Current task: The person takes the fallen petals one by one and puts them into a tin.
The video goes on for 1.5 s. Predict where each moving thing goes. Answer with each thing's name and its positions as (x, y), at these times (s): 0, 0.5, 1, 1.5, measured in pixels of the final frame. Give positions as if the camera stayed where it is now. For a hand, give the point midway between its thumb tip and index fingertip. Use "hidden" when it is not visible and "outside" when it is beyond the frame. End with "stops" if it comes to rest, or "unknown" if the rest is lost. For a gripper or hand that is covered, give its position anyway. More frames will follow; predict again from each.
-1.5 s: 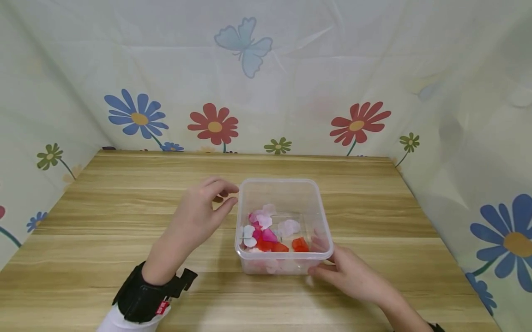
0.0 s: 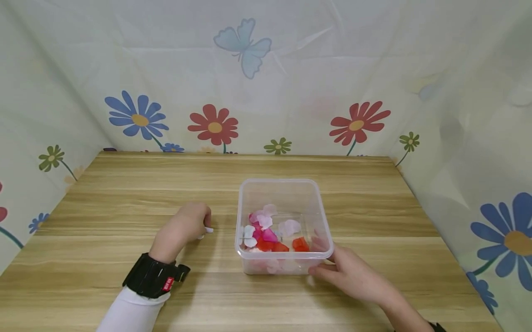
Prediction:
small white petal: (209, 231) (222, 199) (241, 194) (261, 210)
left hand: (214, 227) (226, 200) (244, 194) (263, 210)

